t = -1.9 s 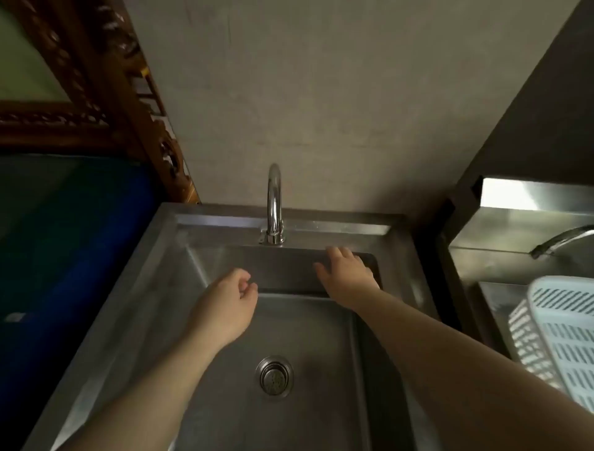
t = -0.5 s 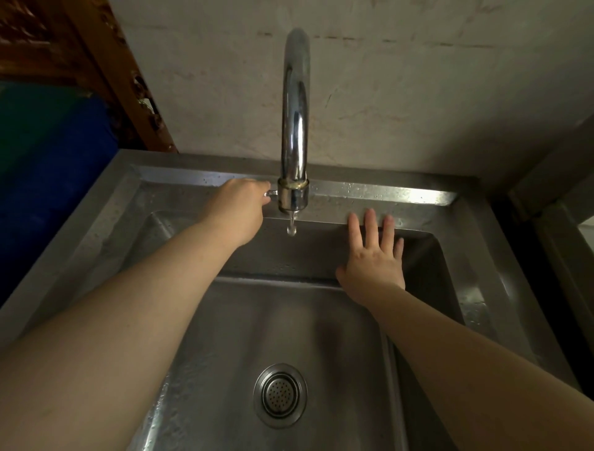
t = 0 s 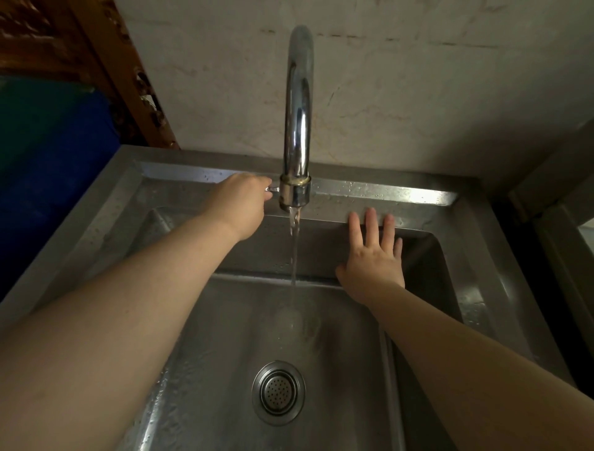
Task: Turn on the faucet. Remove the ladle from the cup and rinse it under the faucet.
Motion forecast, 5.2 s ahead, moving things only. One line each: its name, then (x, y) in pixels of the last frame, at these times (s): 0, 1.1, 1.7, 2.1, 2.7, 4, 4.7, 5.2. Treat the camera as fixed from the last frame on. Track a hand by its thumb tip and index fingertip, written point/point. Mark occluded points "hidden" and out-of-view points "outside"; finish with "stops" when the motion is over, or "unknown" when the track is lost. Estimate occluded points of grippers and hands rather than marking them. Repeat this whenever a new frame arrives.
twisted metal bar spoon with fork end: hidden hidden hidden hidden hidden hidden (363, 311) (315, 331)

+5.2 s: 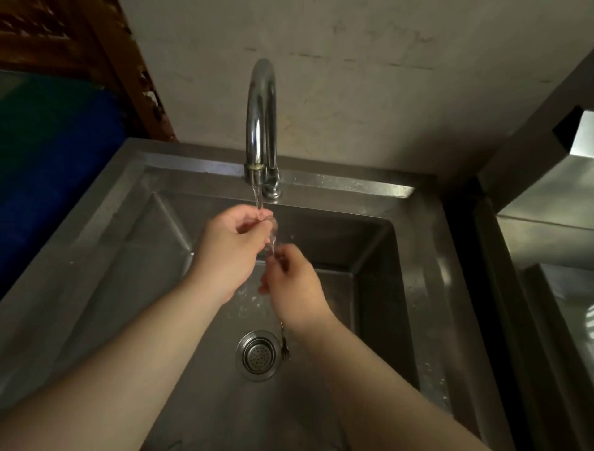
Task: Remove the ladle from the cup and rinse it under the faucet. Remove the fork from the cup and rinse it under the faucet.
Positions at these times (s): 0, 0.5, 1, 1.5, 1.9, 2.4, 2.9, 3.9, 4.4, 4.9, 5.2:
twisted metal bar spoon with fork end: (277, 284) (264, 277) (268, 270) (266, 250) (251, 240) (243, 254) (253, 272) (296, 336) (301, 329) (291, 327) (291, 327)
left hand: (266, 222)/(273, 217) (268, 212)/(277, 216) (262, 203)/(272, 207) (264, 201)/(282, 206) (246, 201)/(260, 202) (241, 259)/(246, 260) (239, 259)/(245, 267) (225, 365)/(222, 353) (226, 365)/(223, 355) (210, 336)/(204, 317) (80, 282)/(71, 248)
right hand: (270, 256)/(263, 262) (263, 216)/(246, 237) (258, 219)/(249, 238) (263, 250)/(253, 261) (262, 259)/(256, 275) (243, 234)/(247, 238) (281, 279)/(278, 279) (299, 364)/(298, 363) (308, 358)/(308, 360) (274, 339)/(271, 339) (120, 308)/(134, 286)

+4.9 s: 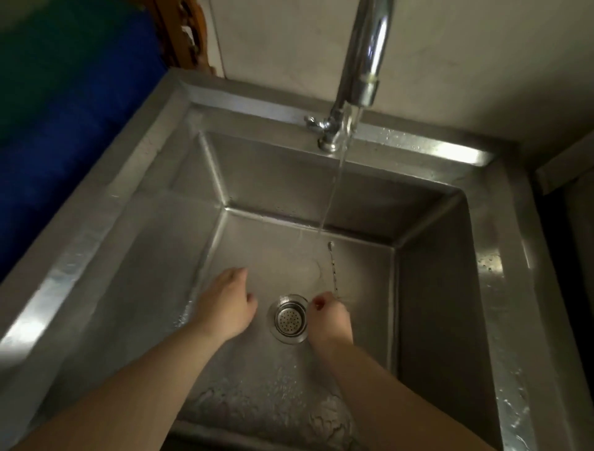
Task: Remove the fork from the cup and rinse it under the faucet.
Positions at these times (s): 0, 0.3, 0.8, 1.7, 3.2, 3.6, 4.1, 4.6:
twisted metal bar spoon with fork end: hidden hidden hidden outside (334, 158) (374, 215) (356, 224) (348, 237)
left hand: (250, 293)/(243, 272) (134, 210)/(123, 171) unknown
right hand: (315, 304)/(310, 304) (175, 247)/(188, 225) unknown

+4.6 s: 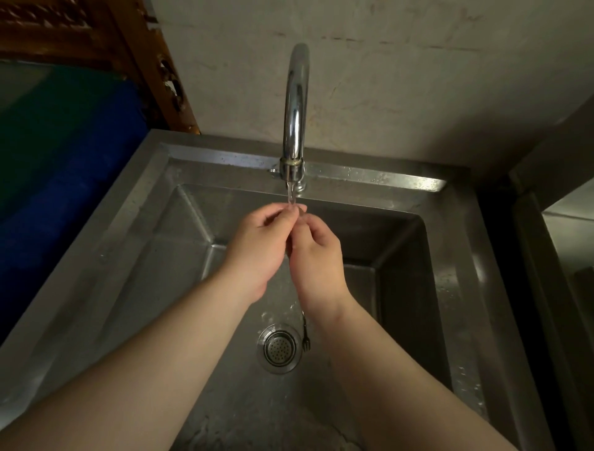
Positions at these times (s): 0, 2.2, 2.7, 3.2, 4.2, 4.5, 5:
twisted metal bar spoon with fork end: (300, 284) (312, 250) (317, 256) (312, 260) (294, 317) (291, 331) (286, 323)
right hand: (293, 218)/(275, 225) (283, 226)/(279, 231) (287, 218)/(282, 223) (289, 208)/(283, 207) (301, 331)/(302, 338) (307, 341)/(307, 342) (304, 341)/(308, 340)

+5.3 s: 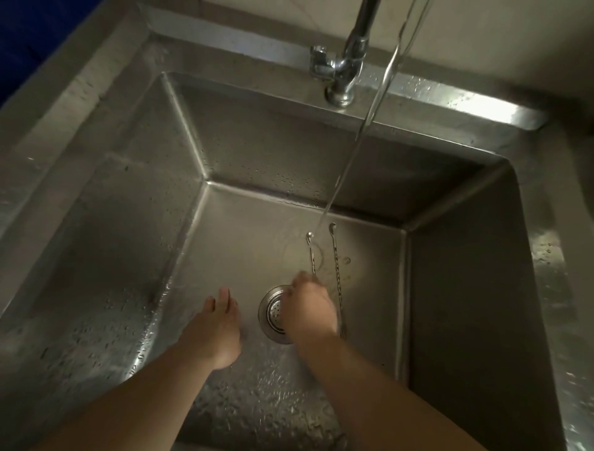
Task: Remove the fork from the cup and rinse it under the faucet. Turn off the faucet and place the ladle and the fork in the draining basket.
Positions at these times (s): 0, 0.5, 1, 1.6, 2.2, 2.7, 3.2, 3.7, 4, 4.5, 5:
twisted metal bar spoon with fork end: (339, 282) hidden hidden hidden (338, 287) (336, 286) (401, 262) hidden hidden outside outside
twisted metal bar spoon with fork end: (315, 273) (315, 273) (315, 273) (315, 273) (333, 305) (324, 314) hidden hidden hidden hidden hidden
left hand: (235, 325)/(230, 292) (232, 327)/(231, 294) (232, 324)/(230, 295) (257, 315)/(248, 308) (324, 309)/(310, 313) (304, 311)/(300, 325) (335, 321)/(329, 325) unknown
right hand: (294, 287)/(295, 283) (276, 136)/(284, 91) (281, 150)/(278, 121) (275, 218)/(279, 194) (341, 299)/(346, 300) (340, 307)/(339, 312) (406, 312)/(400, 329) unknown

